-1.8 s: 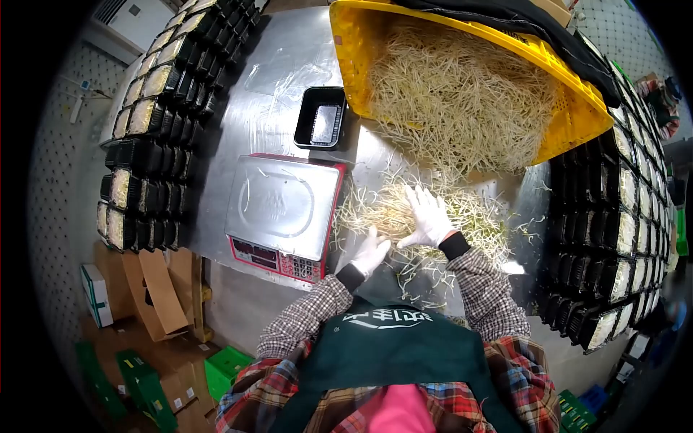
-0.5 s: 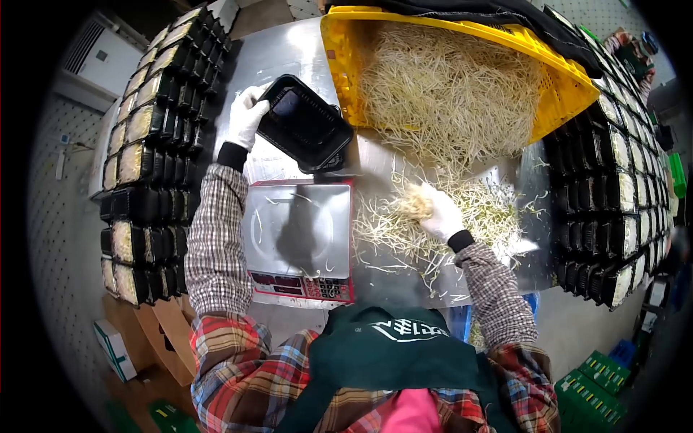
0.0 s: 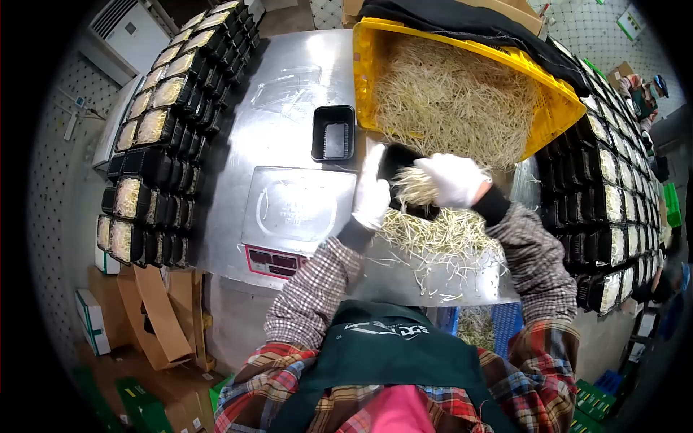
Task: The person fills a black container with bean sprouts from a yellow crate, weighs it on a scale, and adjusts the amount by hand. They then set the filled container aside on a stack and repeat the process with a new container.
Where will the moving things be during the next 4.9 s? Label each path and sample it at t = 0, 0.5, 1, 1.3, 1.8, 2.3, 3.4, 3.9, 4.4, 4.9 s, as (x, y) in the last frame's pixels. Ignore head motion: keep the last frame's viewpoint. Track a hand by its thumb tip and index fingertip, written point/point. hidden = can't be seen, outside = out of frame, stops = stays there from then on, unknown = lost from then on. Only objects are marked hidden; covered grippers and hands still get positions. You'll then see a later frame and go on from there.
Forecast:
black plastic tray: (405, 173) (294, 211) (297, 199) stops
bunch of bean sprouts: (416, 186) (295, 209) (312, 202) (304, 200) (298, 199) stops
large clump of bean sprouts: hidden hidden hidden hidden hidden hidden (408, 95) (419, 97) (424, 184) (422, 178)
left hand: (384, 183)/(385, 148) (282, 233)/(255, 188) (291, 216)/(298, 186) (290, 218)/(292, 183) (408, 231)/(400, 191) (420, 148)/(422, 119) (396, 57)/(396, 44) (415, 98)/(415, 65) (418, 200)/(424, 155) (407, 168)/(412, 143)
right hand: (434, 189)/(421, 163) (294, 216)/(268, 181) (358, 217)/(370, 192) (357, 239)/(361, 207) (454, 209)/(484, 187) (459, 171)/(480, 154) (437, 72)/(439, 67) (453, 86)/(448, 65) (441, 209)/(442, 158) (446, 174)/(432, 147)

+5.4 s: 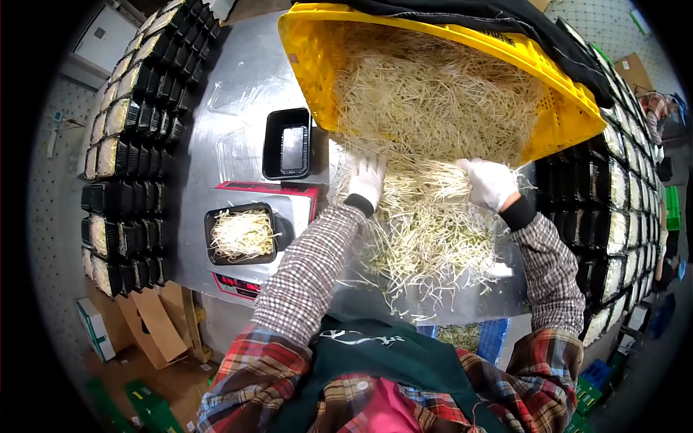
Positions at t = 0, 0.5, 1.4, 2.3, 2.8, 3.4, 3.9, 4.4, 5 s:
bunch of bean sprouts: (241, 234) (241, 234) (241, 234) (241, 234) (241, 234) (219, 241) (248, 234) (239, 241) (227, 241)
large clump of bean sprouts: (417, 184) (376, 193) (376, 193) (376, 193) (376, 193) hidden hidden hidden hidden
left hand: (375, 180)/(381, 156) (371, 277)/(361, 226) (347, 291)/(339, 252) (232, 230)/(225, 210) (247, 225)/(249, 217) (212, 259)/(194, 211) (238, 236)/(234, 211) (225, 256)/(222, 214) (233, 250)/(216, 209)
right hand: (472, 186)/(459, 166) (391, 269)/(384, 223) (380, 258)/(379, 212) (368, 261)/(358, 217) (377, 248)/(374, 226) (236, 252)/(211, 213) (269, 224)/(270, 219) (360, 230)/(364, 208) (244, 228)/(242, 222)

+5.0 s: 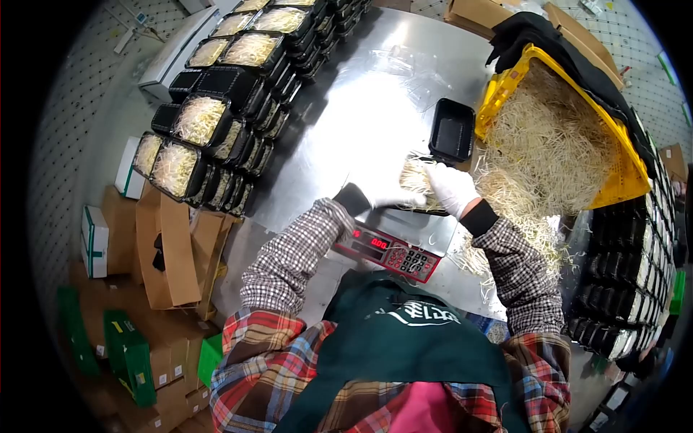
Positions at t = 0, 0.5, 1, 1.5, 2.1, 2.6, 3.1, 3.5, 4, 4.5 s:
bunch of bean sprouts: (417, 182) (433, 185) (414, 184) (438, 183) (435, 185) (427, 183) (415, 188) stops
left hand: (418, 193)/(410, 150) (421, 191)/(425, 159) (377, 143)/(378, 136) (431, 198)/(433, 157) (425, 201)/(433, 161) (405, 200)/(419, 153) (407, 196)/(418, 164) (389, 205)/(403, 152) (406, 188)/(415, 155) (398, 170)/(406, 148)
right hand: (433, 178)/(430, 172) (479, 185)/(477, 180) (521, 194)/(517, 195) (455, 137)/(470, 116) (473, 186)/(467, 184) (458, 171)/(463, 119) (423, 190)/(422, 169) (439, 213)/(450, 161) (428, 195)/(438, 163) (439, 183)/(438, 161)

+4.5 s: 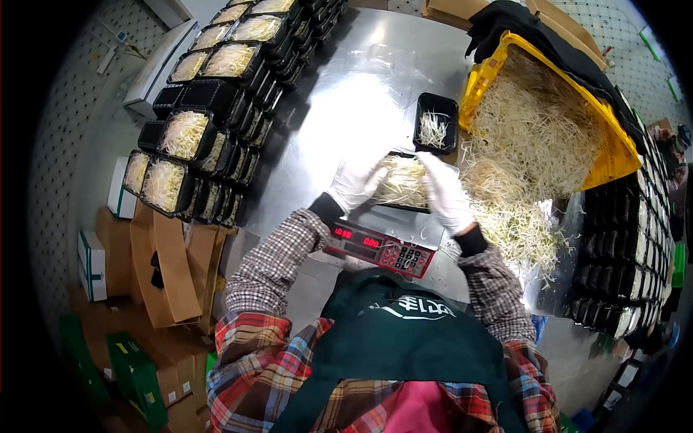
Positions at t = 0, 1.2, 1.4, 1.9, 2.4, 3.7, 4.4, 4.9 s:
clear plastic lid: hidden hidden hidden hidden (375, 123) (403, 176) (400, 184) (392, 182)
left hand: (383, 167)/(389, 145) (404, 170)/(401, 148) (402, 171)/(403, 157) (353, 101)/(346, 84) (361, 102)/(354, 97) (370, 150)/(375, 142) (371, 158)/(371, 160) (358, 191)/(353, 192)
right hand: (425, 177)/(422, 155) (405, 183)/(408, 157) (404, 183)/(407, 159) (480, 197)/(486, 180) (470, 221)/(478, 206) (440, 157)/(439, 145) (434, 163)/(434, 159) (419, 211)/(425, 208)

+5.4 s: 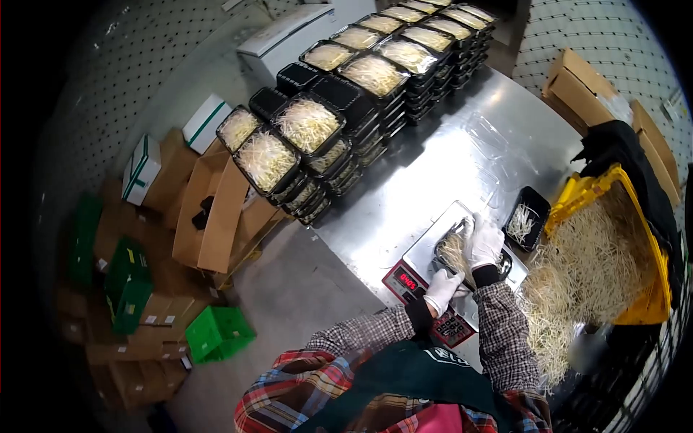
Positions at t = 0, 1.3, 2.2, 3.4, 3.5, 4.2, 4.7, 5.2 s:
black plastic tray: (468, 251) (420, 153) stops
black plastic tray: (526, 219) (524, 221) (527, 224) (493, 284) (488, 281) (489, 284) (489, 284) (471, 277)
clear plastic lid: (468, 250) (421, 153) stops
bunch of bean sprouts: (455, 251) (420, 153) stops
bunch of bean sprouts: hidden hidden (545, 325) (491, 284) (486, 282) stops
left hand: (461, 271)/(461, 276) (534, 199)/(536, 191) (503, 190)/(510, 185) (466, 281)/(476, 252) (461, 275)/(461, 244) (535, 342)/(547, 316) (542, 358)/(555, 349) (461, 257)/(466, 238)
right hand: (468, 220)/(476, 215) (487, 373)/(525, 371) (547, 334)/(556, 320) (563, 319)/(584, 300) (542, 323)/(579, 300) (546, 296)/(565, 266) (553, 293)/(559, 272) (587, 292)/(589, 274)

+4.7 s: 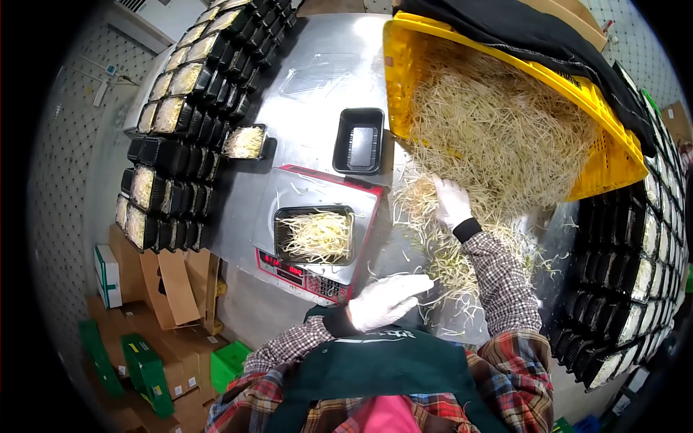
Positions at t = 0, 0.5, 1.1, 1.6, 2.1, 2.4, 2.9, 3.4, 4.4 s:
black plastic tray: (314, 235) (325, 229) (331, 227) stops
bunch of bean sprouts: (317, 235) (317, 235) (311, 233) (292, 238) (333, 232) (333, 234) (295, 242) (312, 239) (297, 242)
left hand: (414, 301)/(431, 284) (278, 222)/(280, 201) (305, 256)/(292, 214) (238, 219)/(248, 204) (320, 250)/(312, 206) (316, 243)/(318, 205) (267, 232)/(289, 195) (322, 250)/(314, 208) (275, 242)/(270, 203)
right hand: (444, 201)/(436, 176) (433, 194)/(428, 169) (308, 253)/(289, 213) (301, 259)/(280, 204) (355, 234)/(348, 203) (366, 232)/(366, 228) (324, 238)/(306, 221) (339, 234)/(323, 208) (428, 186)/(424, 182)

